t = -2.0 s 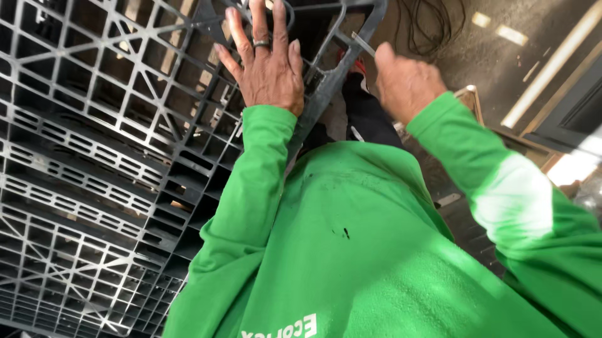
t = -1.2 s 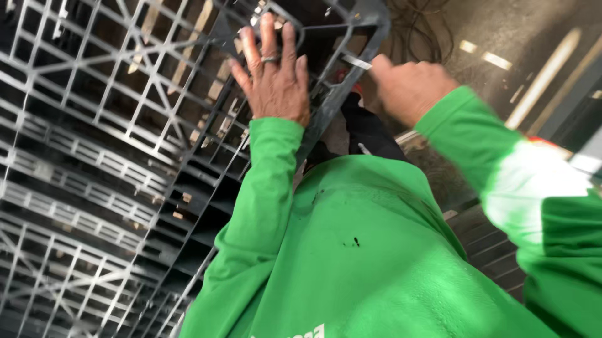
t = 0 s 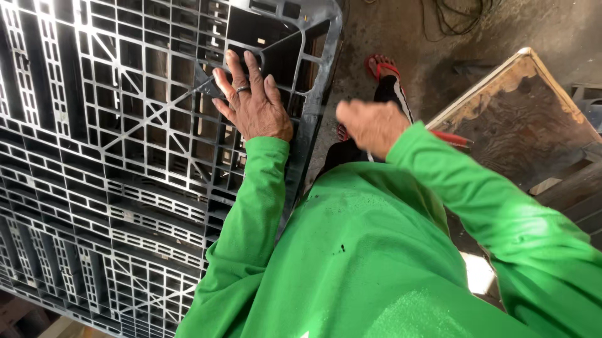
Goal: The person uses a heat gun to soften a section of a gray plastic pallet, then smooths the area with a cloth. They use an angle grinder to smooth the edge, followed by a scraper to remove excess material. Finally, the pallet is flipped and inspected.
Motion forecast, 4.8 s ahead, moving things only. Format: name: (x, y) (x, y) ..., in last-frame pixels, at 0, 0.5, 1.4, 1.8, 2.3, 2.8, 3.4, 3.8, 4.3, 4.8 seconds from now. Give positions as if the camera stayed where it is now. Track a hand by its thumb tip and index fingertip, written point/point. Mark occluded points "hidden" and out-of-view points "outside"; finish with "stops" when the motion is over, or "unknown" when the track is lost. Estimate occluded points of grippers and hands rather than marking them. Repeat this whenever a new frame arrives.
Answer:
long metal scraper with red handle: (390, 125) (347, 143) (363, 108) (379, 124) (400, 108) (390, 84) (424, 60) outside outside hidden
left hand: (266, 77)/(247, 50) (265, 76)/(247, 50) (266, 73)/(244, 48) (263, 72)/(243, 46) (255, 72)/(235, 50) (256, 75)/(236, 54) (257, 74)/(233, 56) (289, 60)/(246, 42) (311, 42)/(276, 72) (331, 50)/(300, 92)
right hand: (346, 113)/(345, 105) (332, 92)/(331, 103) (343, 80)/(349, 83) (340, 112)/(341, 108) (357, 99)/(346, 86) (364, 83)/(359, 72) outside outside outside outside

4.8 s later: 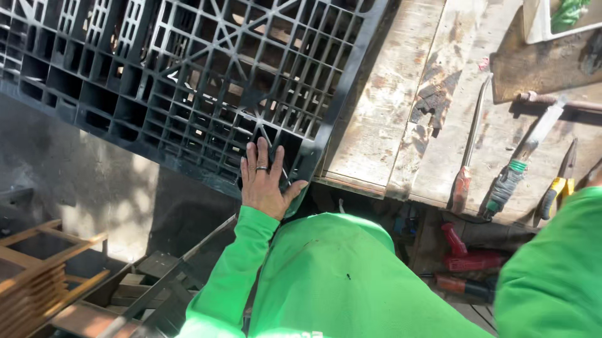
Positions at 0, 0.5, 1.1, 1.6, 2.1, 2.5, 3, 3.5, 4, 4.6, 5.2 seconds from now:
gray plastic pallet: (169, 47) (72, 90) (192, 53) (133, 15) outside outside outside outside outside outside outside
left hand: (304, 183)/(278, 147) (155, 215)/(137, 189) (163, 172)/(176, 164) (119, 148)/(89, 127) (122, 42)/outside (93, 16)/outside outside outside outside outside outside
right hand: (526, 103)/(536, 88) (215, 149)/(227, 123) (361, 169)/(362, 156) (311, 171)/(334, 147) (136, 30)/outside (136, 11)/outside outside outside outside outside (204, 4)/outside

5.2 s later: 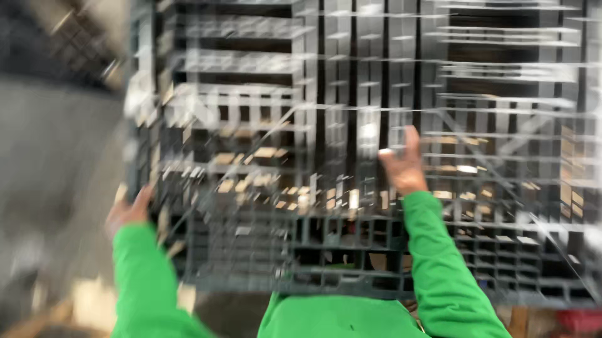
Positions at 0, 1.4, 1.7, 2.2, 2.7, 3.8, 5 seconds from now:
gray plastic pallet: (367, 84) (186, 39) outside outside (274, 45) outside outside
left hand: (149, 189)/(134, 200) (108, 76)/(99, 63) (130, 30)/(123, 15) outside (217, 32)/outside (204, 67)/(211, 40) (298, 71)/(314, 35)
right hand: (380, 149)/(408, 119) (117, 113)/(118, 90) (130, 89)/(129, 73) (146, 63)/(167, 48) (139, 82)/(166, 81) (248, 172)/(253, 188) (372, 184)/(370, 177)

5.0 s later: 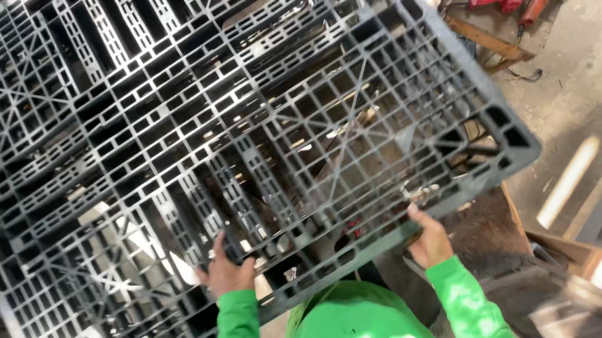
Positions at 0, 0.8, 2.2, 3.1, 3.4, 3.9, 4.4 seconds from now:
gray plastic pallet: (179, 117) (186, 97) (261, 218) (271, 222) (269, 221) (266, 215) (255, 179)
left hand: (253, 261)/(221, 235) (303, 159)/(266, 156) (300, 245)/(264, 238) (303, 216)/(291, 215) (292, 215)/(290, 211) (273, 210)/(292, 198) (269, 207)/(287, 197)
right hand: (414, 207)/(403, 204) (383, 67)/(379, 70) (409, 131)/(395, 136) (406, 124)/(395, 124) (401, 123)/(391, 124) (416, 116)/(407, 118) (427, 114)/(421, 121)

